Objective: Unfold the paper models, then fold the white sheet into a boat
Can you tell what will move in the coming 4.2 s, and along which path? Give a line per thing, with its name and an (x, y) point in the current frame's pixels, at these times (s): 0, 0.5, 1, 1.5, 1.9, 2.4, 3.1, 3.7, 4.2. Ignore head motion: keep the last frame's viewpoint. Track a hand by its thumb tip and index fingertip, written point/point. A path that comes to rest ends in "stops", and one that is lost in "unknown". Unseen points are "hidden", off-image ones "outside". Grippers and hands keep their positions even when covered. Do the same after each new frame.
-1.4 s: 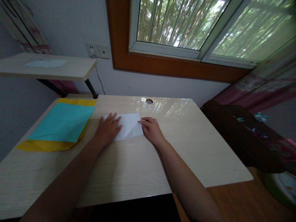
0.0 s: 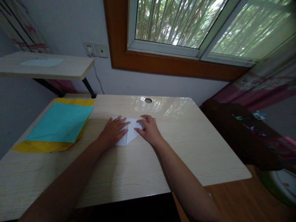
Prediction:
right hand: (136, 129)/(137, 122) (142, 126)/(140, 120) (145, 125)/(143, 118) (134, 131)/(132, 125) (133, 131)/(131, 125) (136, 127)/(134, 126) (139, 127)/(136, 127) (137, 127)/(137, 127) (134, 128)/(136, 122)

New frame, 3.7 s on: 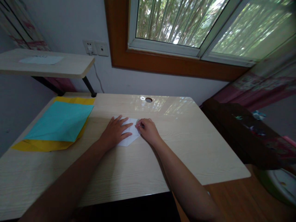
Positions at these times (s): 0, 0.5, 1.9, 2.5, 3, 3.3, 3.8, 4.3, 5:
left hand: (130, 134)/(132, 124) (127, 129)/(129, 121) (127, 129)/(129, 121) (127, 129)/(127, 120) (127, 129)/(127, 120) (127, 129)/(127, 120) (127, 129)/(127, 119) (127, 129)/(127, 119) (130, 133)/(134, 127)
right hand: (138, 126)/(137, 126) (135, 127)/(137, 121) (138, 124)/(138, 119) (133, 130)/(130, 126) (141, 126)/(140, 124) (145, 124)/(144, 123) (138, 127)/(136, 125) (145, 123)/(144, 125) (141, 125)/(142, 122)

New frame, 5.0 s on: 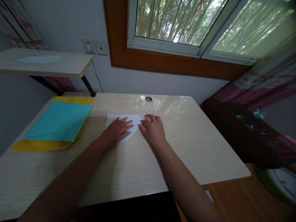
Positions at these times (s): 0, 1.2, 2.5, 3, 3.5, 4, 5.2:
left hand: (130, 132)/(134, 126) (131, 138)/(133, 126) (127, 137)/(132, 128) (129, 140)/(132, 126) (129, 138)/(132, 126) (127, 133)/(131, 125) (126, 130)/(127, 122)
right hand: (140, 125)/(142, 122) (138, 125)/(136, 125) (136, 128)/(136, 123) (142, 123)/(144, 118) (147, 118)/(145, 116) (141, 122)/(138, 120) (139, 124)/(138, 120)

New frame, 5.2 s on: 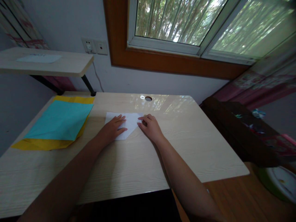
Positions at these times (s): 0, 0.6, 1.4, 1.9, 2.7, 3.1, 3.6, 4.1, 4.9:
right hand: (139, 123)/(138, 119) (139, 122)/(139, 123) (135, 127)/(134, 122) (135, 127)/(135, 123) (138, 125)/(136, 123) (140, 124)/(137, 124) (144, 123)/(141, 123) (145, 121)/(141, 119) (137, 126)/(136, 121)

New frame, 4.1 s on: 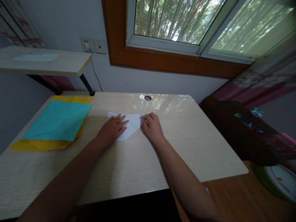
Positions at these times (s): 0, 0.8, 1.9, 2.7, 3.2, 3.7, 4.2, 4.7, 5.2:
left hand: (125, 128)/(129, 122) (124, 128)/(126, 119) (126, 127)/(127, 116) unknown
right hand: (144, 121)/(141, 119) (136, 125)/(135, 121) (132, 128)/(132, 123) (135, 126)/(136, 124) (138, 124)/(138, 124) stops

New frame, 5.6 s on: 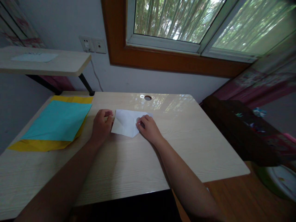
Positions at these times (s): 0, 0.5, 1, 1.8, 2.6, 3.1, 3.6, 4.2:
left hand: (111, 115)/(112, 113) (110, 118)/(114, 113) (114, 120)/(119, 115) (125, 128)/(126, 122) (127, 130)/(127, 123) (124, 125)/(124, 123) (123, 124)/(120, 125) (122, 123)/(125, 121)

